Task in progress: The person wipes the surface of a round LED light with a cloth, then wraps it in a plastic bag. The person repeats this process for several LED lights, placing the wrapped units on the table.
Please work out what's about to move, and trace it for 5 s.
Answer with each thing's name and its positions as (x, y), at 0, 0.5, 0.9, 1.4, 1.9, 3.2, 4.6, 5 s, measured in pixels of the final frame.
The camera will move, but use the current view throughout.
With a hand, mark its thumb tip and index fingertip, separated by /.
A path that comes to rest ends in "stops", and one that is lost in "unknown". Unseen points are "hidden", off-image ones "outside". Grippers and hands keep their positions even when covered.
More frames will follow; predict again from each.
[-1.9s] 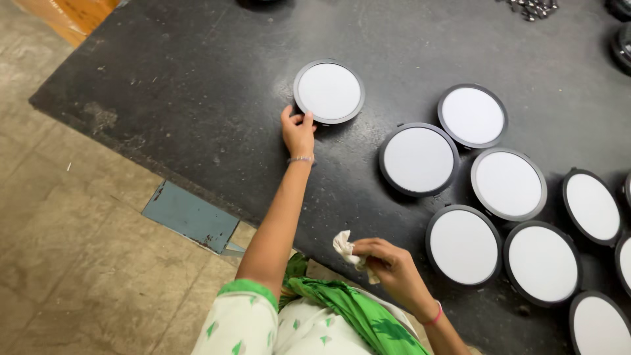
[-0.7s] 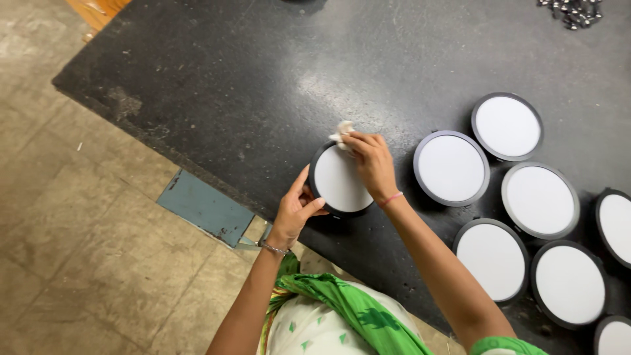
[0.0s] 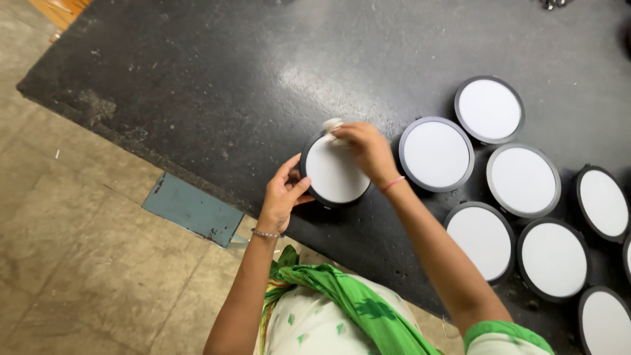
white wiping cloth: (333, 129) (346, 171) (344, 152) (325, 220) (332, 235) outside outside outside
left hand: (308, 178)/(304, 156) (294, 168)/(305, 160) (292, 169)/(302, 159) (295, 168)/(300, 157) (297, 176)/(293, 156) (447, 239)/(441, 206) outside outside
right hand: (350, 147)/(335, 137) (363, 190)/(352, 174) (358, 174)/(347, 158) (353, 221)/(328, 217) (356, 246)/(338, 234) outside outside outside

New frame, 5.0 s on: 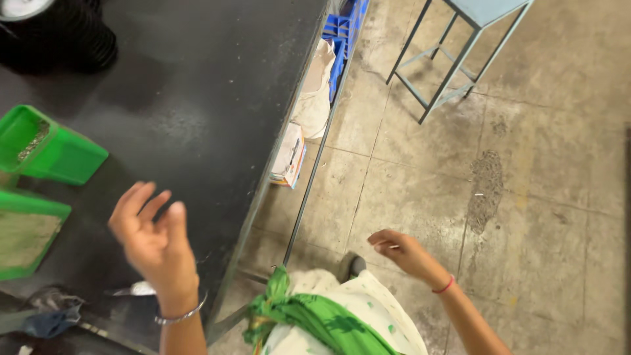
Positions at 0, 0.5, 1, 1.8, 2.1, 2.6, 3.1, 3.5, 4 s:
large whitish sack of plastic bags: (314, 91) (314, 91) (314, 91) (319, 91) (324, 83) (344, 140) (324, 286) outside outside
left hand: (181, 207)/(147, 190) (294, 79)/(295, 73) (318, 69)/(316, 67) (415, 199)/(399, 199) (462, 233)/(445, 236) (481, 346)/(466, 354) outside outside outside

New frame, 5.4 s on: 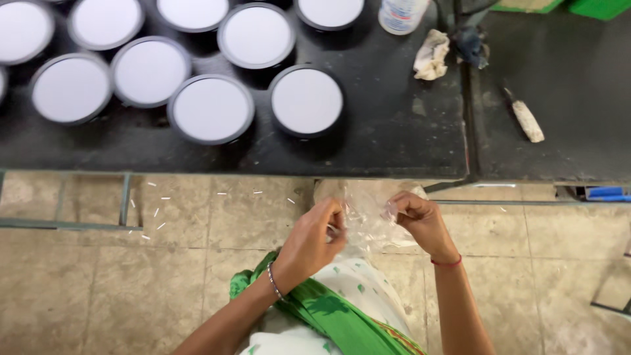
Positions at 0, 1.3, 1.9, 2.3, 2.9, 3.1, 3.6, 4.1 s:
round LED light with black rim: (307, 101) (314, 99) (403, 141) (400, 170) (392, 159) (374, 162) (335, 135) (339, 145)
small clear plastic bag: (367, 219) (238, 219) (270, 198) (309, 156) (342, 128) (327, 133) (343, 135) (357, 152)
left hand: (345, 234)/(339, 219) (211, 232)/(209, 198) (302, 180)/(299, 137) (389, 187)/(396, 145) (377, 188)/(400, 161) (383, 179)/(405, 144) (359, 199)/(384, 165) (369, 134)/(371, 121)
right hand: (392, 219)/(391, 215) (331, 133)/(342, 129) (443, 115)/(439, 107) (443, 154)/(443, 154) (434, 159)/(435, 156) (418, 160)/(416, 154) (379, 125)/(373, 112) (374, 196)/(372, 188)

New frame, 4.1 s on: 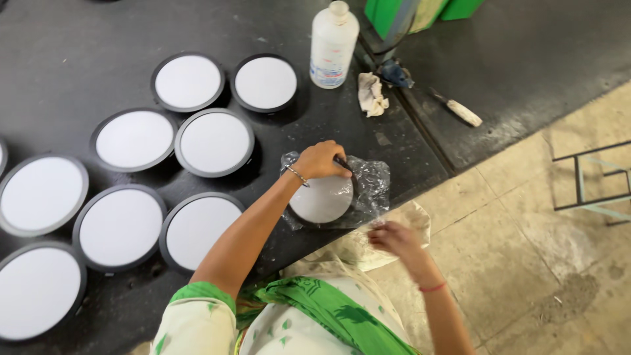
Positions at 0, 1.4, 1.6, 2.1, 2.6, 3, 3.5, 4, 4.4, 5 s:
round LED light with black rim: (321, 194) (311, 226) (319, 225) (316, 228) (315, 224) (306, 210) (348, 130) stops
small clear plastic bag: (337, 191) (311, 213) (317, 212) (314, 216) (315, 217) (306, 206) (346, 131) stops
left hand: (347, 176)/(341, 163) (297, 197)/(287, 191) (309, 201)/(302, 188) (305, 203)/(285, 170) (298, 226)/(303, 206) (289, 203)/(264, 162) (252, 219)/(227, 192) (281, 259)/(264, 238) (323, 261)/(310, 241) (433, 233)/(421, 203)
right hand: (382, 227)/(374, 221) (313, 198)/(298, 185) (306, 195)/(296, 179) (311, 193)/(310, 185) (303, 191)/(304, 191) (320, 185)/(323, 175) (417, 181)/(410, 192) (345, 226)/(344, 222) (387, 224)/(385, 212) (480, 235)/(464, 216)

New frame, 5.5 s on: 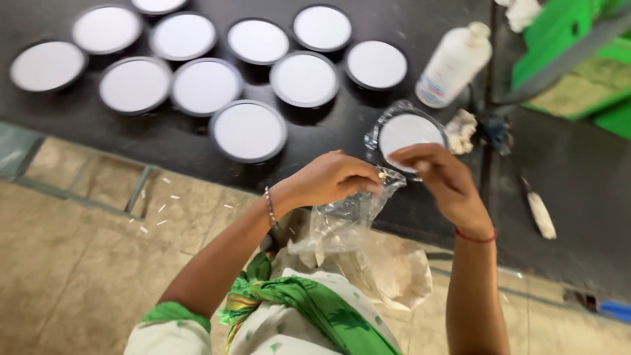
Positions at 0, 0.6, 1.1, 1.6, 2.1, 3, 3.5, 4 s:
round LED light with black rim: (248, 131) (248, 131) (253, 123) (318, 180) (319, 209) (312, 166) (315, 141) (292, 155)
small clear plastic bag: (350, 212) (244, 228) (176, 187) (234, 207) (269, 168) (322, 172) (323, 137) (305, 145)
left hand: (371, 186)/(374, 183) (236, 214)/(224, 209) (173, 175)/(180, 156) (255, 163)/(265, 139) (334, 203)/(348, 168) (314, 220)/(327, 172) (290, 154)/(295, 124) (286, 133)/(297, 131)
right hand: (420, 166)/(406, 159) (245, 247)/(230, 229) (255, 147)/(254, 137) (365, 172)/(355, 170) (368, 209)/(358, 202) (356, 181)/(357, 166) (409, 159)/(427, 147) (319, 139)/(310, 135)

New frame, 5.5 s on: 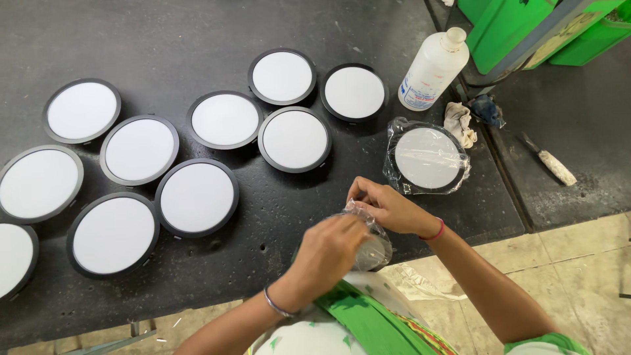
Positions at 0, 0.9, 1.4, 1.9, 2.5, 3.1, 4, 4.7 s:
round LED light with black rim: (360, 248) (350, 242) (351, 239) (431, 141) (423, 151) stops
round LED light with black rim: (294, 139) (294, 139) (294, 139) (290, 138) (266, 173) (295, 179) stops
small clear plastic bag: (362, 241) (354, 238) (351, 237) (435, 141) (424, 152) stops
small clear plastic bag: hidden hidden hidden hidden hidden hidden (477, 273) (402, 262)
left hand: (368, 238)/(364, 233) (333, 225)/(351, 217) (332, 206)/(326, 192) (278, 166)/(261, 159) (250, 205)/(233, 191) (296, 280)/(277, 260) (434, 269)/(438, 250) (360, 277)/(333, 264)
right hand: (352, 207)/(351, 203) (354, 209)/(349, 209) (362, 227)/(359, 214) (429, 176)/(433, 171) (460, 274)/(452, 274) (409, 267)/(421, 258) (498, 277)/(510, 264) (368, 291)/(365, 233)

